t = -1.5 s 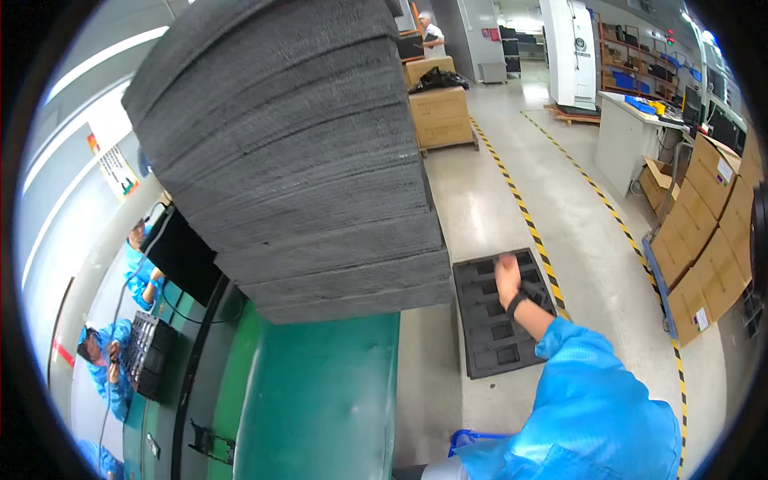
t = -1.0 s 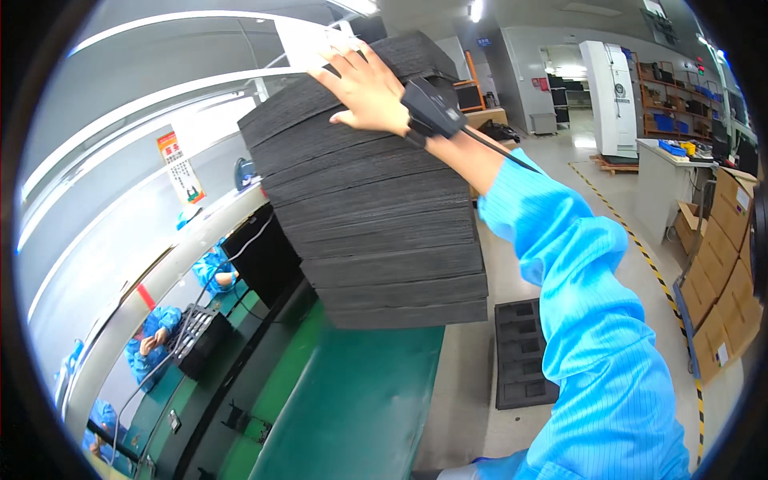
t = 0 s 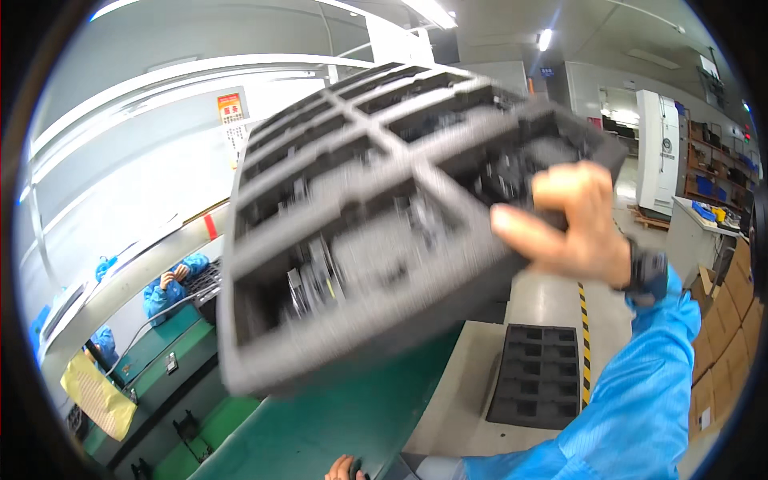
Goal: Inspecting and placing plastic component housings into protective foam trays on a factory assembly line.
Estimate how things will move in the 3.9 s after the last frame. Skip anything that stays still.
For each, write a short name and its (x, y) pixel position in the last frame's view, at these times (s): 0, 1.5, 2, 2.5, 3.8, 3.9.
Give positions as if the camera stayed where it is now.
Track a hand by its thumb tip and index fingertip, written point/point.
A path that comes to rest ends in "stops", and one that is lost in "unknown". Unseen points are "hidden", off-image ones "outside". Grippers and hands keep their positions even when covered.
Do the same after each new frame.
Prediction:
dark grey foam tray with ten slots: (384, 180) (344, 451) (340, 452) (343, 467) (328, 453) (328, 453)
black plastic housing: hidden outside outside outside (238, 412) (239, 412)
black plastic housing: (354, 254) (358, 351) (358, 353) (360, 348) (265, 374) (265, 374)
black plastic housing: hidden (264, 463) (268, 465) (278, 459) (280, 473) (280, 473)
black plastic housing: (322, 182) (331, 387) (331, 387) (335, 390) (344, 400) (344, 400)
left hand: (360, 473)/(350, 459) outside outside outside (241, 420)/(225, 404) (241, 420)/(225, 404)
right hand: (526, 240)/(494, 223) (453, 374)/(442, 348) (372, 349)/(356, 329) (376, 323)/(357, 317) (272, 378)/(254, 368) (272, 379)/(254, 369)

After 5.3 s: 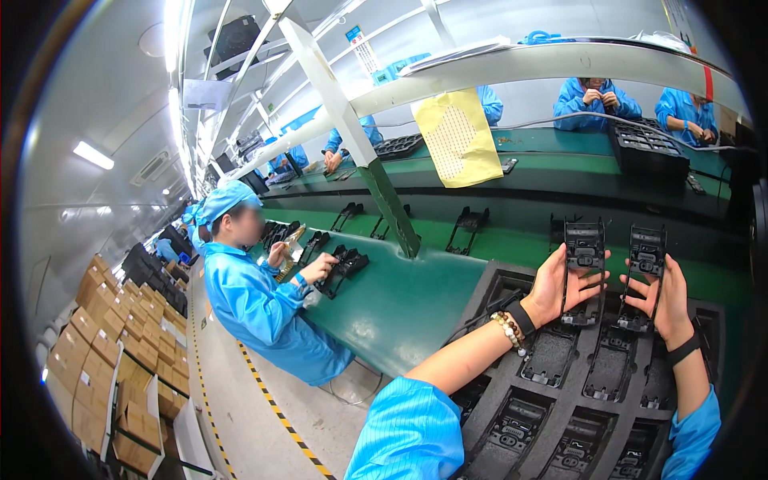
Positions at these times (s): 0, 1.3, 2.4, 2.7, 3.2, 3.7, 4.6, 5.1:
black plastic housing: (583, 266) (575, 268) (580, 275) (568, 256) (573, 260) (578, 262) stops
black plastic housing: (643, 271) (682, 260) (679, 255) (681, 249) (683, 251) (685, 257) (684, 249) (646, 235)
left hand: (566, 242)/(598, 241) (565, 247)/(595, 246) (591, 270)/(596, 266) (563, 251)/(561, 256) (564, 252)/(576, 254) (571, 256)/(578, 244) (579, 268)/(566, 244) (579, 265)/(567, 249)
right hand: (669, 250)/(640, 249) (656, 256)/(636, 253) (646, 266)/(618, 262) (653, 255)/(627, 256) (657, 254)/(634, 258) (657, 254)/(624, 264) (644, 267)/(625, 253) (643, 236)/(640, 235)

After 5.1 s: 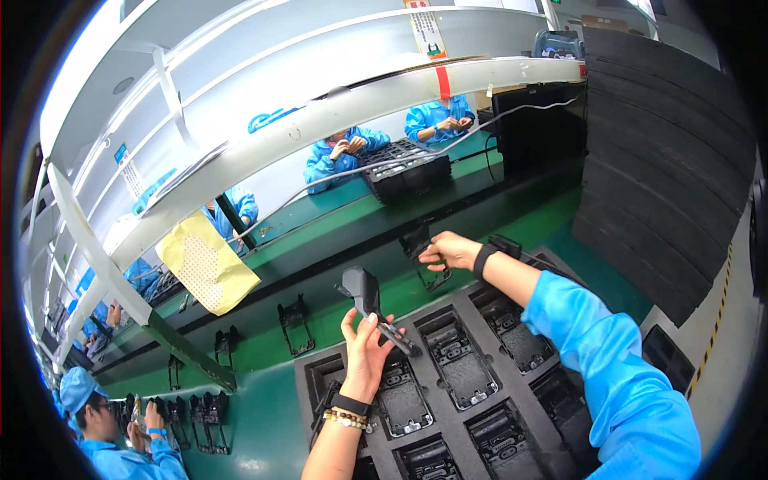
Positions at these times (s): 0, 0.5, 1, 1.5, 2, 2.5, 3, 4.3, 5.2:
black plastic housing: (373, 308) (364, 305) (370, 301) (486, 220) (483, 238) (327, 318) stops
black plastic housing: (424, 254) (236, 350) stops
black plastic housing: (403, 396) (403, 396) (403, 396) (403, 396) (403, 396) (403, 396) (403, 396) (374, 315) (370, 333)
black plastic housing: (518, 336) (518, 336) (518, 336) (518, 336) (518, 336) (518, 336) (518, 336) (452, 264) (424, 307)
left hand: (374, 318)/(358, 308) (371, 316)/(351, 308) (362, 315)/(333, 304) (374, 318)/(347, 298) (378, 318)/(355, 301) (373, 319)/(361, 305) (382, 402)/(367, 368) (383, 315)/(368, 282) (350, 314)/(383, 295)
right hand: (428, 248)/(424, 249) (409, 259)/(404, 265) (417, 281)/(419, 291) (497, 227)/(495, 228) (498, 248)/(500, 257) (489, 235)/(493, 237) (522, 323)/(515, 288) (472, 249)/(450, 219) (453, 256)/(424, 269)

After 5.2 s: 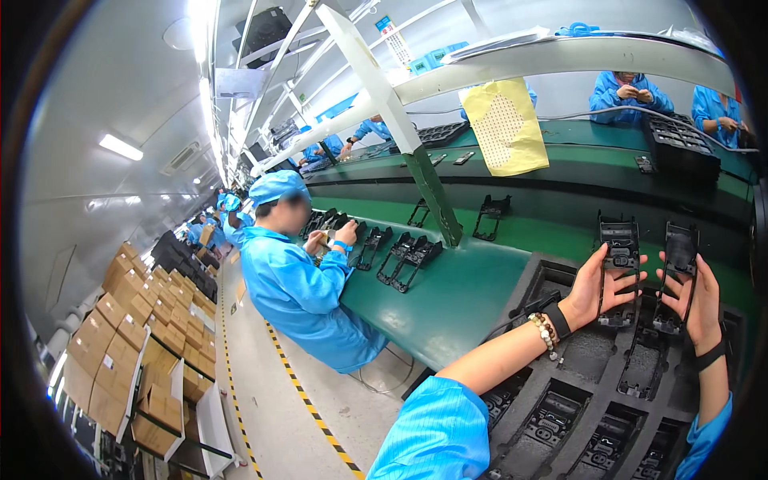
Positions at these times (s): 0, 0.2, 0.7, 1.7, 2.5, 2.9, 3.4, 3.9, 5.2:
black plastic housing: (619, 266) (618, 268) (618, 268) (619, 268) (618, 270) (631, 266) (652, 272) (649, 278) (620, 273)
left hand: (605, 242)/(636, 246) (603, 241)/(635, 245) (603, 240)/(636, 246) (603, 241)/(637, 247) (601, 242)/(636, 245) (587, 243)/(623, 251) (606, 252)/(633, 254) (630, 289)/(624, 265) (620, 262)/(610, 251)
right hand: (700, 253)/(676, 247) (701, 253)/(675, 249) (703, 250)/(674, 249) (703, 250)/(675, 249) (704, 248)/(673, 246) (697, 249)/(663, 241) (694, 256)/(665, 248) (669, 288)/(659, 259) (692, 256)/(670, 262)

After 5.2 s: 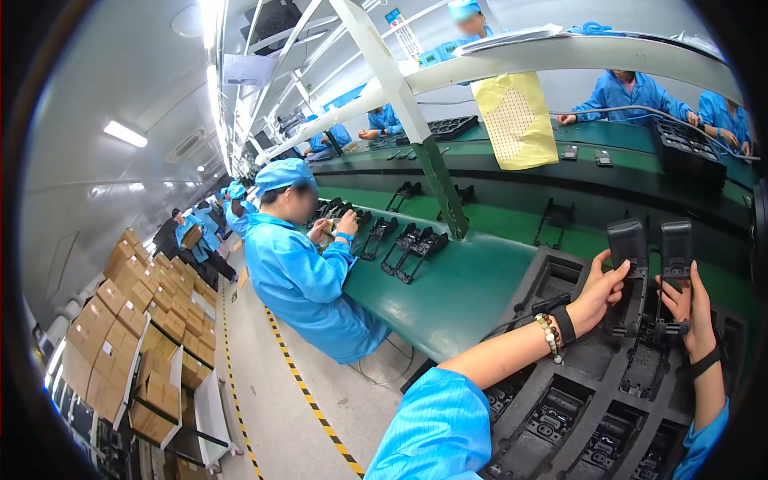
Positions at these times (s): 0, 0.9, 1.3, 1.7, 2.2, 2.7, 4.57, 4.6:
black plastic housing: (626, 270) (628, 277) (626, 276) (630, 273) (631, 273) (628, 267) (642, 275) (642, 275)
left hand: (627, 260)/(616, 249) (627, 264)/(624, 269) (624, 259)/(624, 271) (626, 262)/(626, 273) (628, 266)/(628, 273) (614, 253)/(627, 252) (641, 275)/(643, 265) (641, 276)/(644, 266)
right hand: (697, 258)/(675, 263) (692, 263)/(676, 270) (693, 262)/(676, 269) (693, 262)/(676, 269) (693, 264)/(676, 270) (693, 265)/(678, 271) (685, 273)/(673, 276) (685, 273)/(673, 276)

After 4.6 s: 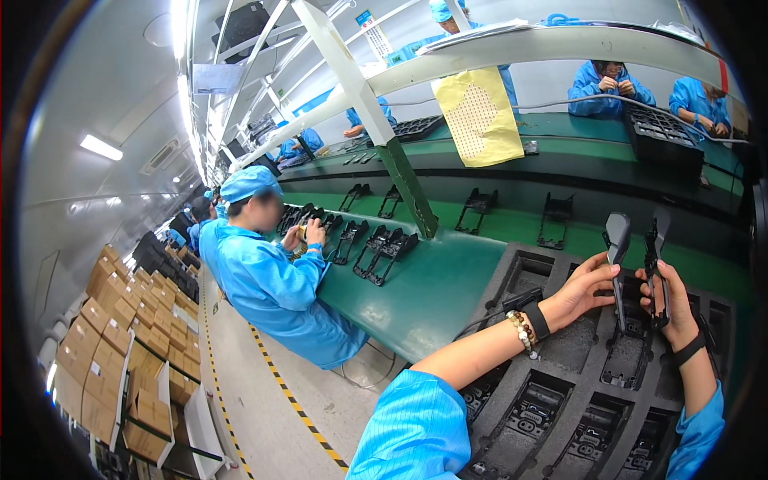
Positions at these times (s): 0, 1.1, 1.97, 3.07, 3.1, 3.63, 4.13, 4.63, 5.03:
black plastic housing: (617, 264) (617, 267) (610, 269) (608, 264) (609, 264) (593, 253) (562, 232) (681, 218) (712, 242)
black plastic housing: (656, 262) (654, 260) (668, 256) (664, 232) (664, 235) (657, 237) stops
left hand: (615, 265)/(618, 255) (614, 266)/(620, 261) (601, 267)/(612, 271) (589, 246)/(622, 246) (591, 246)/(623, 246) (580, 249)/(596, 239) (573, 239)/(546, 223) (588, 250)/(564, 223) (574, 250)/(559, 226)
right hand: (662, 260)/(650, 263) (657, 262)/(647, 259) (647, 271)/(635, 256) (667, 225)/(663, 226) (667, 229)/(663, 229) (662, 221)/(664, 218) (600, 262)/(602, 252) (692, 205)/(687, 214) (724, 248)/(720, 256)

